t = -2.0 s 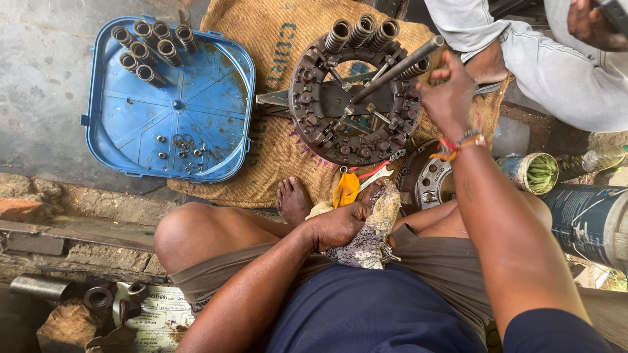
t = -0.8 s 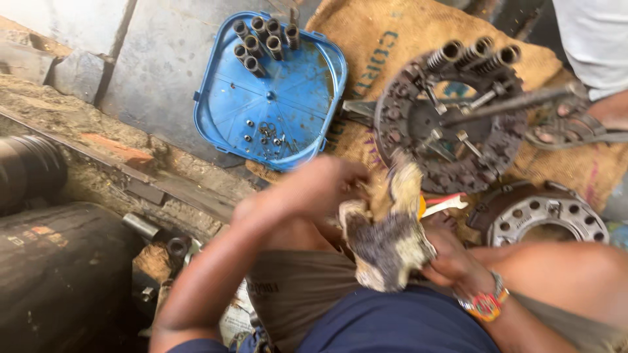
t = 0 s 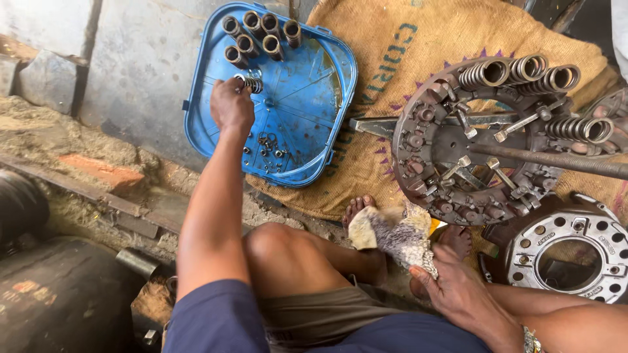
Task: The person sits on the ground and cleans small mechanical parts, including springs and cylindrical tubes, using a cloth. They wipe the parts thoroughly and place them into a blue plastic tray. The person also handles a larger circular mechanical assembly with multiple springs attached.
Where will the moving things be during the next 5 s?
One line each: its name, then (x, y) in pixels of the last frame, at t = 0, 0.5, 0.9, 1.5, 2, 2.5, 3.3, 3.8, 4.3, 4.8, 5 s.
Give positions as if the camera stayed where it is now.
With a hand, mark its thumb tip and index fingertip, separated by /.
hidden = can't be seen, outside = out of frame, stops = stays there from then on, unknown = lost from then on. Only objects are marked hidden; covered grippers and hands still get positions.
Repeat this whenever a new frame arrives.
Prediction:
dirty striped rag: (397, 235) (426, 264) (518, 312) (488, 305) (482, 307) outside (468, 327) outside outside (468, 321) (449, 334)
steel coil spring: (249, 85) (328, 143) (445, 265) (427, 281) (426, 270) (415, 246) (436, 278) (449, 299) (449, 333) (450, 314) (450, 308)
left hand: (247, 87)/(242, 83) (309, 142)/(309, 135) (429, 260)/(423, 254) (429, 254)/(426, 250) (445, 262)/(427, 259) (402, 214)/(406, 213) (440, 258)/(427, 254) (438, 258)/(431, 260) (447, 286)/(436, 283) (443, 250)/(433, 246) (453, 275)/(445, 265)
right hand: (415, 270)/(416, 260) (437, 277)/(438, 266) (489, 346)/(514, 348) (520, 318)/(519, 309) (571, 317)/(546, 300) (462, 335)/(447, 307) (428, 312)/(421, 286) (481, 345)/(468, 314) (444, 348)/(438, 317) (430, 327)/(422, 299) (433, 330)/(423, 300)

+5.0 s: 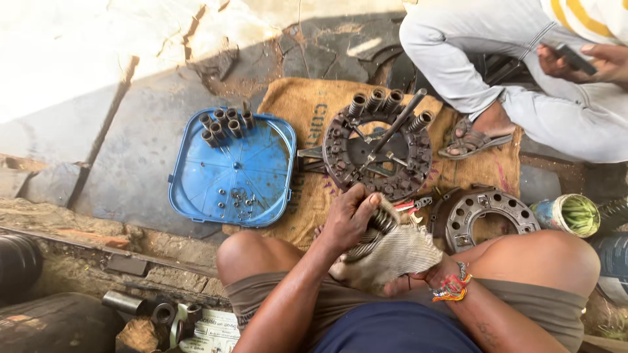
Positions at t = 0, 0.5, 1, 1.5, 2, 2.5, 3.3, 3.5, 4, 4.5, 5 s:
dirty striped rag: (392, 251) (413, 227) (429, 200) (423, 176) (411, 163) (418, 157) (419, 161) (419, 153) (421, 162) (429, 162) (427, 161)
steel coil spring: (380, 220) (391, 207) (407, 189) (403, 151) (383, 152) (381, 155) (392, 147) (389, 153) (394, 162) (396, 169) (394, 174)
left hand: (375, 197)/(373, 199) (376, 200)/(365, 207) (402, 160)/(386, 172) (395, 136)/(387, 142) (376, 126)/(372, 135) (371, 125)/(363, 148) (388, 141)/(385, 133) (386, 141)/(377, 147) (384, 140)/(374, 150) (384, 146)/(383, 151) (382, 142)/(385, 149)
right hand: (379, 250)/(367, 233) (390, 243)/(379, 221) (418, 207)/(408, 181) (395, 173)/(386, 158) (386, 172)/(380, 154) (390, 174)/(387, 154) (387, 176)/(386, 154) (386, 180)/(387, 155) (382, 188)/(388, 160) (386, 192)/(390, 154) (393, 186)/(392, 154)

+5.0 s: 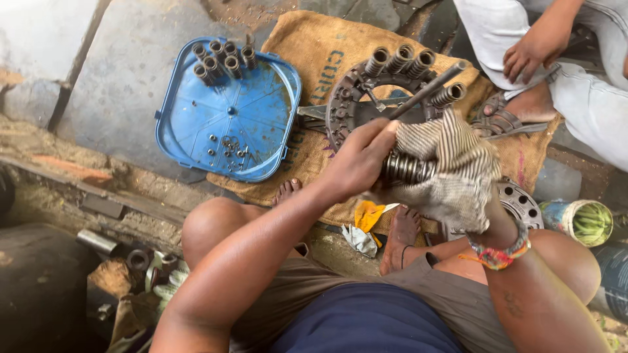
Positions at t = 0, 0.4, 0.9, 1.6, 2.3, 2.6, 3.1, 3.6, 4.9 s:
dirty striped rag: (451, 167) (454, 168) (451, 172) (454, 163) (453, 167) (451, 182) (443, 159) (440, 168) (414, 201)
steel coil spring: (405, 169) (410, 164) (405, 169) (409, 159) (405, 168) (400, 181) (379, 120) (409, 147) (393, 169)
left hand: (397, 127)/(400, 135) (398, 131)/(394, 136) (394, 125)/(397, 137) (395, 136)/(388, 143) (396, 140)/(390, 132) (396, 139)/(397, 155) (350, 99)/(363, 116) (399, 142)/(389, 141) (401, 150)/(374, 154)
right hand: (401, 191)/(407, 148) (408, 184)/(417, 141) (404, 184)/(409, 144) (418, 170)/(421, 134) (418, 169)/(418, 136) (405, 176)/(401, 147) (418, 166)/(413, 137) (400, 173)/(394, 150) (389, 185)/(382, 169)

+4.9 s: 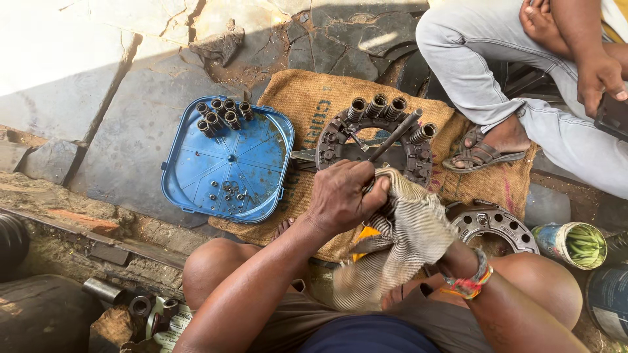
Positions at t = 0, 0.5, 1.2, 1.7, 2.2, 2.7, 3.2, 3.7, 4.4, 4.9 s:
dirty striped rag: (407, 230) (398, 227) (415, 203) (417, 194) (411, 207) (431, 207) (426, 208) (449, 182) (448, 184) (449, 191)
steel coil spring: (383, 201) (386, 197) (391, 193) (388, 186) (389, 199) (404, 200) (397, 197) (388, 165) (396, 179) (406, 177)
left hand: (388, 183)/(365, 187) (385, 201)/(381, 196) (392, 210)/(394, 177) (393, 194)/(383, 174) (393, 184)/(380, 199) (411, 214)/(389, 194) (411, 208)/(402, 181) (368, 160)/(375, 159) (387, 198)/(389, 167) (396, 203)/(393, 171)
right hand: (383, 216)/(375, 200) (381, 240)/(375, 220) (388, 210)/(388, 188) (389, 195)/(397, 178) (382, 222)/(396, 191) (401, 216)/(405, 188) (396, 210)/(405, 183) (444, 179)/(435, 163) (423, 202)/(427, 181) (414, 204)/(418, 189)

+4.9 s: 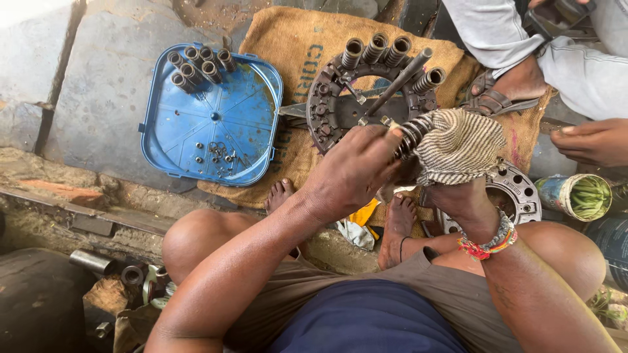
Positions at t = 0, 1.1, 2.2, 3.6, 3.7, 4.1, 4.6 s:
dirty striped rag: (457, 147) (430, 156) (432, 150) (416, 175) (428, 167) (422, 190) (418, 198)
steel coil spring: (410, 135) (402, 164) (393, 159) (349, 127) (353, 123) (332, 97) (341, 97)
small white cloth: (355, 234) (355, 234) (355, 234) (355, 234) (355, 234) (353, 226) (350, 215)
left hand: (398, 165)/(396, 129) (409, 177)/(395, 142) (396, 178)/(391, 140) (347, 134)/(343, 103) (351, 135)/(345, 105) (342, 118)/(329, 84) (342, 111)/(336, 85)
right hand: (418, 163)/(423, 146) (406, 164)/(406, 154) (415, 162)/(409, 151) (439, 195)/(427, 185) (427, 205)/(414, 192) (358, 218)/(354, 215) (367, 218)/(370, 214)

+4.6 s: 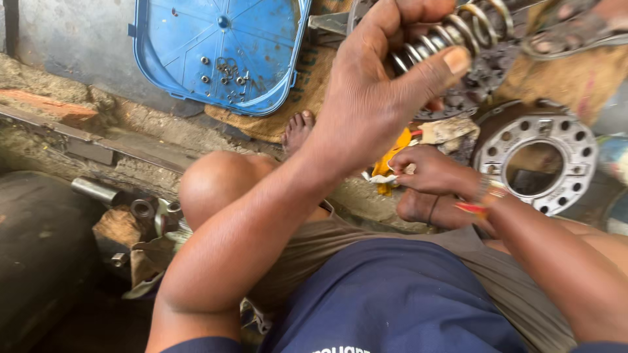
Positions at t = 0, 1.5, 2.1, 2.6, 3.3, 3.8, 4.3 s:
steel coil spring: (453, 37) (499, 202) (500, 167) (504, 165) (515, 191) (560, 193) (557, 203)
small white cloth: (385, 176) hidden (549, 221) (566, 247) (598, 290) outside outside
left hand: (453, 61)/(445, 15) (502, 217)/(510, 188) (504, 184)/(509, 142) (513, 168)/(491, 141) (527, 171)/(489, 173) (527, 208)/(553, 164) (525, 214)/(522, 176)
right hand: (399, 179)/(401, 174) (467, 201)/(468, 174) (483, 168)/(488, 143) (516, 156)/(522, 157) (540, 173)/(526, 158) outside (587, 241)/(569, 217)

